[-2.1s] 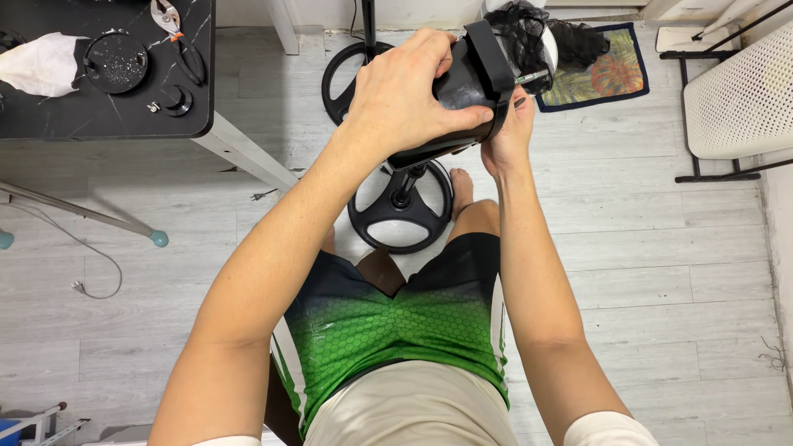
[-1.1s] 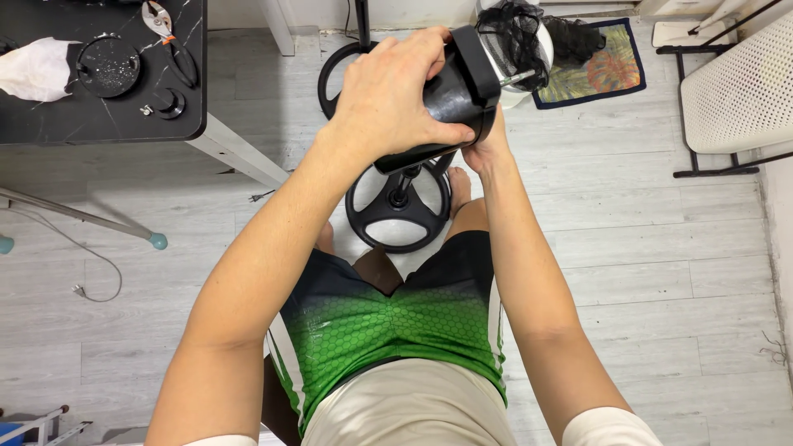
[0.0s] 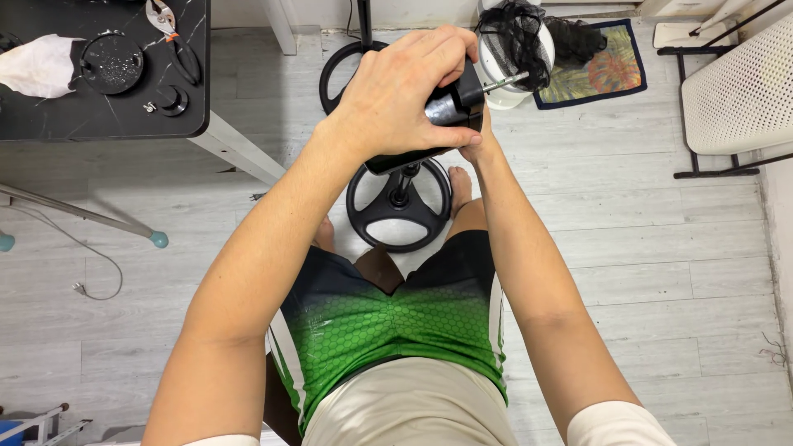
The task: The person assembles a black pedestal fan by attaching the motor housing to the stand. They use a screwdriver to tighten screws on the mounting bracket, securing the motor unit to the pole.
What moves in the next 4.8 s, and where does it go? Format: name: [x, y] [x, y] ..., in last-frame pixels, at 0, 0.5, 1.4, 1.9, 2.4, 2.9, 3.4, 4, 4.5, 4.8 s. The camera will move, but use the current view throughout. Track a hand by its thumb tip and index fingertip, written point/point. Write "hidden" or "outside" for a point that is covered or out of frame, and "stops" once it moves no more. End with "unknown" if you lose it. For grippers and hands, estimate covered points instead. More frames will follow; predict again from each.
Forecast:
black pedestal fan with motor housing: [444, 104] [447, 110] [447, 102] [416, 100] [405, 98] [387, 89] [383, 83] [386, 80] [383, 78] [380, 76]
black-handled screwdriver: hidden hidden hidden hidden [455, 127] [446, 107] [451, 87] [471, 126] [462, 129] [459, 98]
left hand: [466, 139]/[440, 82] [451, 148]/[450, 78] [477, 130]/[470, 56] [426, 123]/[449, 57] [398, 111]/[385, 75] [379, 92]/[353, 56] [382, 78]/[348, 48] [374, 94]/[346, 43] [367, 90]/[339, 43] [363, 92]/[360, 25]
right hand: [461, 86]/[449, 81] [458, 87]/[438, 88] [410, 141]/[409, 118] [394, 135]/[410, 130] [429, 127]/[432, 96] [417, 78]/[417, 51] [418, 61]/[411, 39] [442, 82]/[440, 75] [434, 94]/[429, 88] [413, 93]/[407, 82]

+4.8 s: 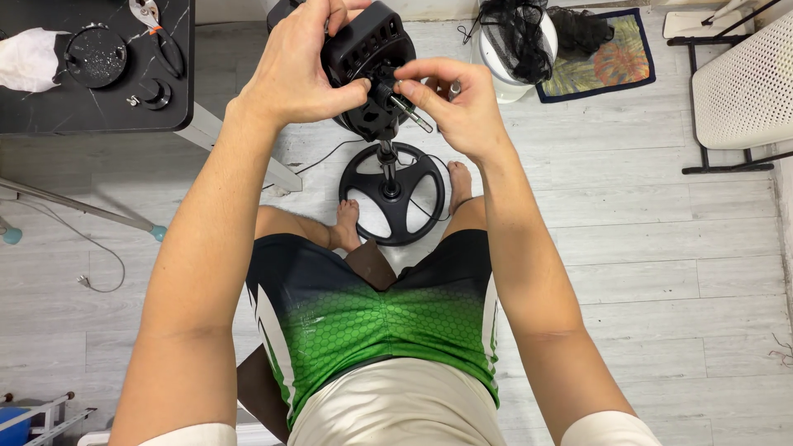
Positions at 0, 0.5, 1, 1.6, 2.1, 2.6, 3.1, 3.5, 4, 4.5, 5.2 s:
black pedestal fan with motor housing: [372, 72] [369, 73] [368, 70] [378, 73] [382, 73] [379, 73] [373, 69] [376, 73] [381, 76] [386, 75] [389, 76]
black-handled screwdriver: [454, 94] [444, 84] [459, 62] [453, 74] [452, 83] [450, 88] [450, 70] [450, 82] [456, 85] [470, 86] [479, 144]
left hand: [355, 88]/[350, 18] [357, 88]/[360, 11] [358, 85]/[357, 9] [385, 86]/[354, 36] [379, 96]/[364, 23] [384, 95]/[363, 23] [376, 85]/[346, 41] [384, 100]/[348, 47] [389, 103]/[355, 49] [390, 99]/[356, 48] [394, 98]/[362, 48]
right hand: [405, 89]/[400, 78] [392, 86]/[392, 74] [389, 79]/[391, 69] [398, 83]/[401, 69] [400, 91]/[404, 79] [397, 94]/[400, 81] [386, 85]/[390, 74] [394, 92]/[398, 78] [406, 99]/[403, 81] [455, 95]/[452, 36] [451, 133]/[452, 119]

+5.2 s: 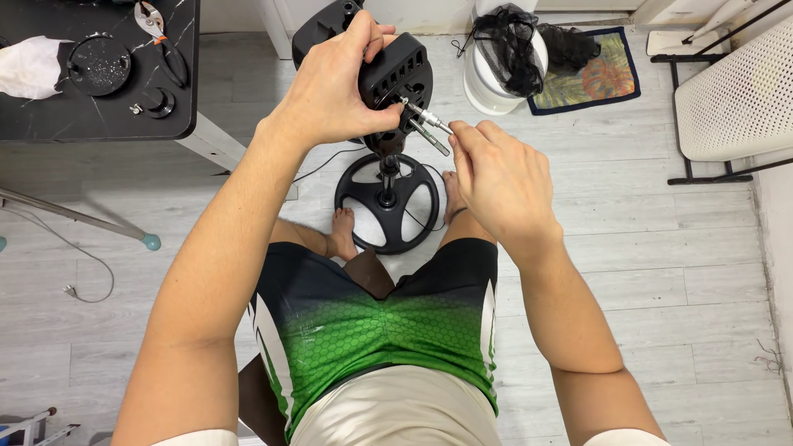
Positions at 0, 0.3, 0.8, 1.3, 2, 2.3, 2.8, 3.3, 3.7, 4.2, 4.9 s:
black pedestal fan with motor housing: [394, 85] [396, 86] [396, 87] [402, 83] [402, 85] [403, 86] [403, 86] [405, 87] [397, 85] [392, 84] [353, 66]
black-handled screwdriver: [481, 151] [479, 151] [481, 152] [475, 159] [479, 155] [478, 155] [477, 156] [472, 137] [443, 100] [456, 94] [411, 81]
small silver screw: [404, 100] [406, 101] [407, 102] [409, 97] [410, 99] [411, 99] [407, 102] [405, 104] [394, 104] [403, 101] [362, 80]
left hand: [398, 107]/[369, 59] [400, 107]/[371, 60] [400, 109]/[371, 61] [406, 105]/[375, 59] [406, 104]/[379, 58] [407, 107]/[383, 57] [411, 105]/[386, 56] [406, 112]/[382, 65] [402, 113]/[380, 67] [394, 107]/[372, 56] [335, 73]/[307, 28]
right hand: [454, 140]/[454, 127] [454, 142]/[452, 127] [454, 142]/[453, 132] [444, 140]/[455, 133] [452, 142]/[468, 140] [453, 141]/[468, 139] [446, 141]/[459, 141] [432, 124]/[441, 113] [399, 106]/[409, 106] [410, 107]/[413, 98] [367, 84]/[367, 75]

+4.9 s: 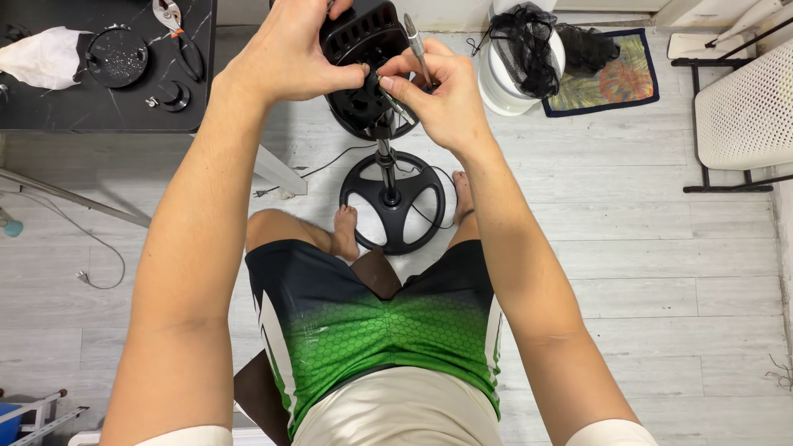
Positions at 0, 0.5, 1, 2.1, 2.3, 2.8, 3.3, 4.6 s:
black pedestal fan with motor housing: [369, 64] [367, 53] [380, 59] [373, 53] [374, 51] [374, 48] [376, 59] [394, 66]
black-handled screwdriver: [429, 82] [426, 67] [447, 59] [428, 68] [427, 68] [424, 55] [440, 69] [477, 122]
small silver screw: [379, 79] [376, 65] [403, 55] [383, 64] [383, 61] [379, 57] [385, 68] [400, 72]
left hand: [351, 71]/[325, 25] [355, 69]/[331, 25] [368, 83]/[348, 25] [361, 74]/[342, 20] [364, 70]/[343, 14] [365, 69]/[357, 27] [373, 76]/[347, 30] [385, 78]/[363, 31]
right hand: [383, 84]/[384, 74] [381, 70]/[382, 63] [406, 66]/[410, 57] [388, 69]/[387, 60] [388, 64]/[391, 57] [384, 59]/[387, 48] [391, 70]/[402, 63] [450, 110]/[456, 105]

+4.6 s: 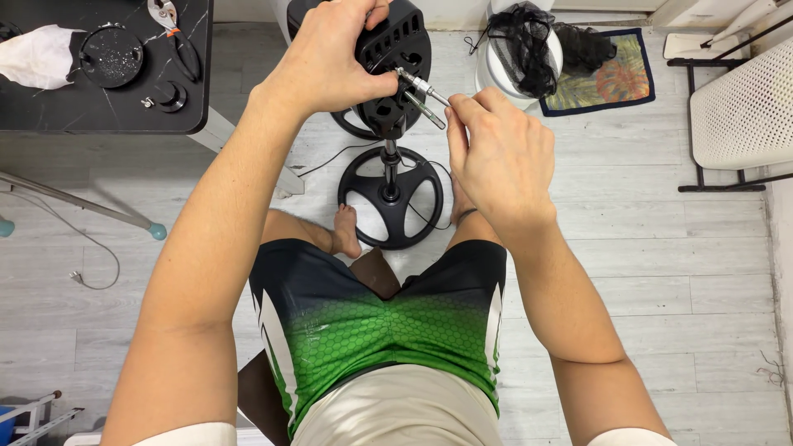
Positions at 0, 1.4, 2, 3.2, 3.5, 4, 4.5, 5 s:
black pedestal fan with motor housing: [393, 64] [402, 66] [403, 66] stops
small silver screw: [399, 71] [408, 75] [407, 77] [410, 72] [413, 72] stops
left hand: [384, 76]/[361, 29] [402, 84]/[380, 37] [400, 83]/[381, 37] [400, 77]/[382, 32] [405, 77]/[388, 31] [403, 77]/[390, 31] [409, 80]/[392, 32] [414, 87]/[392, 34]
right hand: [449, 109]/[454, 104] [466, 118]/[469, 117] [462, 121]/[467, 124] [453, 109]/[465, 112] [448, 99]/[467, 109] [452, 99]/[461, 102] [437, 105]/[449, 88] [431, 87]/[445, 102]

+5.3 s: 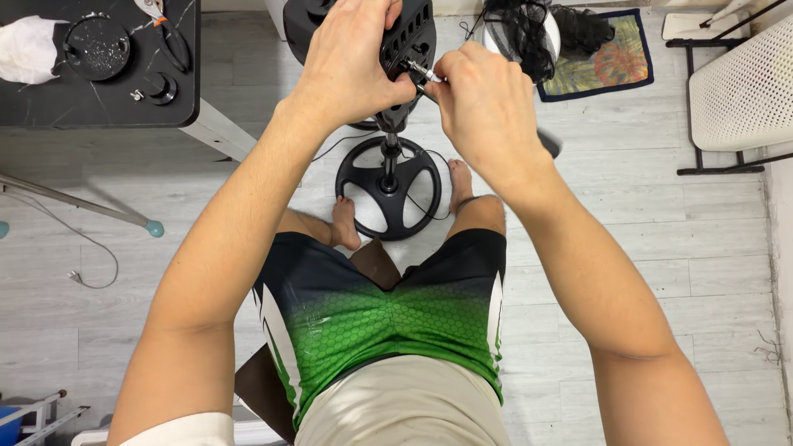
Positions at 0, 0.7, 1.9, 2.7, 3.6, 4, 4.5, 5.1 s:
black pedestal fan with motor housing: [404, 52] [406, 52] [409, 56] [411, 64] [410, 67] [412, 68] [409, 59] [407, 58]
black-handled screwdriver: [483, 105] [488, 103] [496, 103] [498, 106] [506, 107] [512, 97] [497, 103] [480, 115]
small silver screw: [410, 64] [409, 65] [416, 70] [416, 78] [415, 82] [416, 81] [412, 71] [410, 72]
left hand: [401, 79]/[387, 24] [407, 78]/[387, 25] [406, 86]/[391, 29] [411, 90]/[392, 39] [407, 91]/[392, 38] [408, 90]/[394, 39] [409, 78]/[392, 27] [413, 84]/[391, 22]
right hand: [428, 85]/[445, 81] [430, 75]/[445, 77] [430, 71]/[443, 77] [446, 97]/[448, 80] [450, 99]/[459, 100] [455, 100]/[461, 93] [458, 99]/[457, 85] [428, 87]/[447, 94]

